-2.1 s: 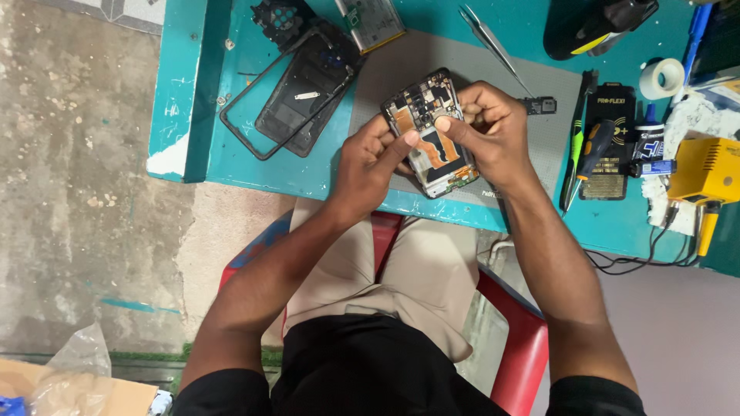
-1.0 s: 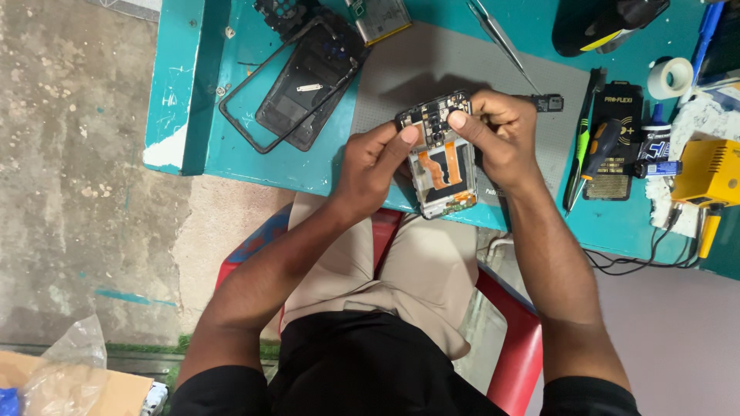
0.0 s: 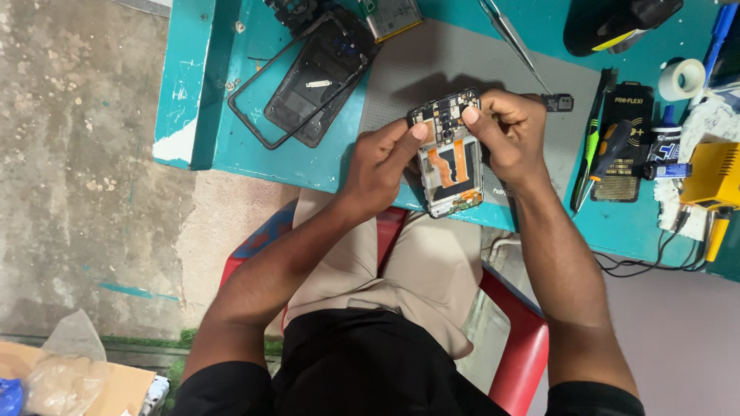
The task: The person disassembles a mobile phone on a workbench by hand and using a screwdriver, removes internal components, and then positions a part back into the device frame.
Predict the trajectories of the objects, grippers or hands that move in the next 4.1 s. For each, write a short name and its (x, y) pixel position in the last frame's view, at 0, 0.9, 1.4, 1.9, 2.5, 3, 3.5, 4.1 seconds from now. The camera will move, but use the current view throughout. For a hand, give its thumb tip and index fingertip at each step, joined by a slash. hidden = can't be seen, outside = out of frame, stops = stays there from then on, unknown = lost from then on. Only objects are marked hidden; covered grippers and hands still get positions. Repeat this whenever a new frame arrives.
opened smartphone body: (447, 155) (444, 159) (446, 169) (445, 177) (444, 171) (443, 171) (444, 170) (450, 166)
right hand: (468, 112)/(466, 125) (466, 119)/(473, 139) (466, 120)/(480, 145) (463, 129)/(478, 153) (461, 121)/(475, 149) (474, 117)/(481, 150) (472, 111)/(477, 146) (468, 111)/(465, 133)

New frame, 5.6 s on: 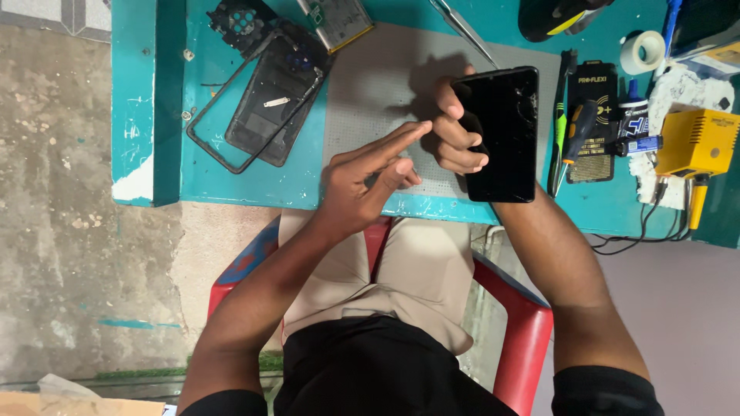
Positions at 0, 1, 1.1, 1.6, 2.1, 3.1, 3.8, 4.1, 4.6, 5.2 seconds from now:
opened smartphone body: (498, 135) (488, 130) (486, 126) (449, 154) (427, 137) stops
left hand: (408, 162)/(422, 128) (407, 157)/(417, 123) (403, 156)/(413, 120) (387, 140)/(390, 104) (392, 142)/(376, 94) (391, 170)/(373, 91) (389, 166)/(375, 93) (390, 165)/(375, 93) (388, 161)/(399, 120) (387, 160)/(397, 121)
right hand: (474, 69)/(462, 114) (494, 69)/(437, 103) (479, 58)/(431, 98) (411, 127)/(413, 91) (402, 96)/(392, 66) (415, 110)/(403, 73) (413, 113)/(403, 77) (415, 110)/(403, 78) (441, 83)/(440, 69) (408, 108)/(418, 93)

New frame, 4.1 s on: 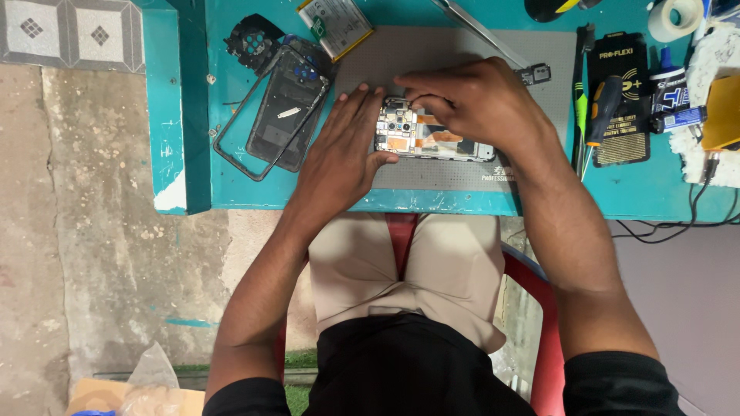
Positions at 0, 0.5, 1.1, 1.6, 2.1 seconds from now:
left hand: (400, 160)/(377, 92) (396, 156)/(403, 115) stops
right hand: (418, 104)/(401, 74) (441, 74)/(437, 60) (410, 103)/(418, 86) (450, 115)/(454, 81) (465, 100)/(453, 89)

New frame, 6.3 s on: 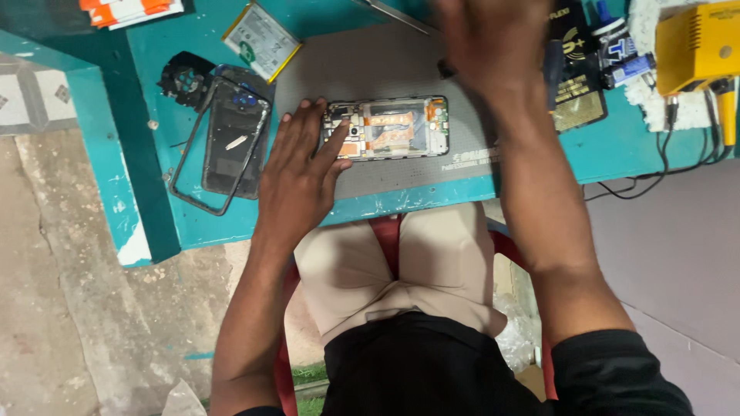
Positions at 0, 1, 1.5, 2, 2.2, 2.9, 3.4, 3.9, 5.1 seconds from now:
green and black brush: hidden (541, 96) (510, 140) (517, 127) (512, 109) (541, 90) (516, 101) (516, 118) (532, 124)
left hand: (347, 162)/(346, 122) (344, 168)/(341, 128) (414, 187)/(420, 148) (427, 184)/(429, 145) (427, 185)/(428, 146) (427, 183)/(429, 145) stops
right hand: outside/(462, 3) (529, 100)/(528, 96) (475, 130)/(471, 113) (482, 121)/(469, 114) (475, 105)/(466, 100) (499, 85)/(486, 78) (484, 104)/(473, 92) (481, 117)/(472, 109) (465, 119)/(468, 103)

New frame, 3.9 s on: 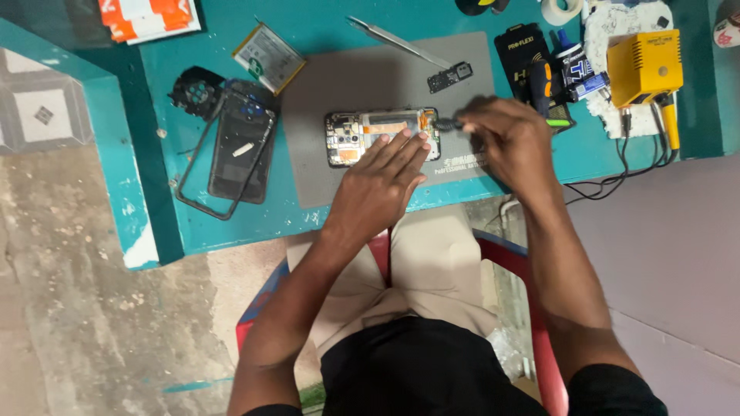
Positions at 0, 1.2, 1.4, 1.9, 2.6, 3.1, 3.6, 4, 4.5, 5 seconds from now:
green and black brush: (502, 122) (516, 126) (505, 132) (516, 144) (520, 144) (496, 144) (507, 142) (504, 121) (498, 117) (507, 111)
right hand: (472, 123)/(464, 116) (458, 124)/(461, 110) (451, 131)/(452, 120) (458, 143)/(457, 133) (458, 138)/(460, 128) (443, 134)/(446, 124) (452, 130)/(454, 119) (452, 110)/(450, 101) (452, 105)/(451, 96) (487, 92)/(476, 71)

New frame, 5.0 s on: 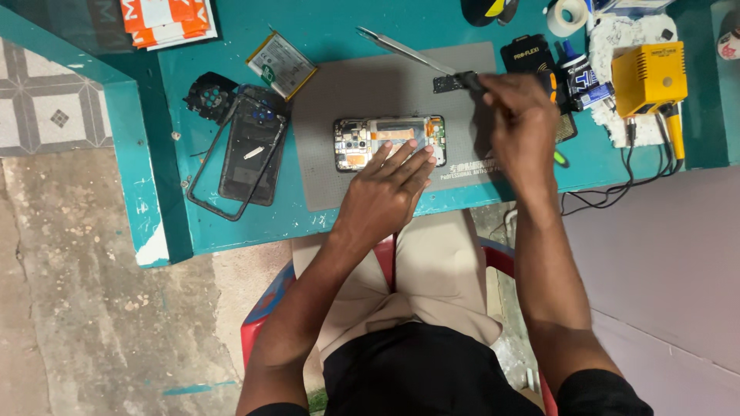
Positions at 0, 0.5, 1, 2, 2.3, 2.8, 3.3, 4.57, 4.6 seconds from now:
green and black brush: (509, 116) (519, 113) hidden hidden hidden (509, 125) (509, 125) (419, 216) (419, 216)
small black speaker module: (452, 83) (452, 83) (452, 83) (470, 62) (483, 94) (361, 205) (328, 210) (326, 198) (326, 198)
left hand: (427, 185)/(431, 163) (402, 178)/(407, 159) (357, 181)/(333, 142) (360, 185)/(333, 143) (354, 189)/(331, 150) (374, 214)/(369, 177) (364, 204)/(367, 174) (361, 198)/(366, 168) (360, 197)/(366, 168)
right hand: (489, 98)/(478, 78) (501, 88)/(492, 64) (514, 100)/(506, 81) (459, 102)/(491, 29) (483, 110)/(531, 35) (396, 186)/(415, 135) (484, 134)/(500, 104) (423, 214)/(395, 198) (423, 216)/(395, 198)

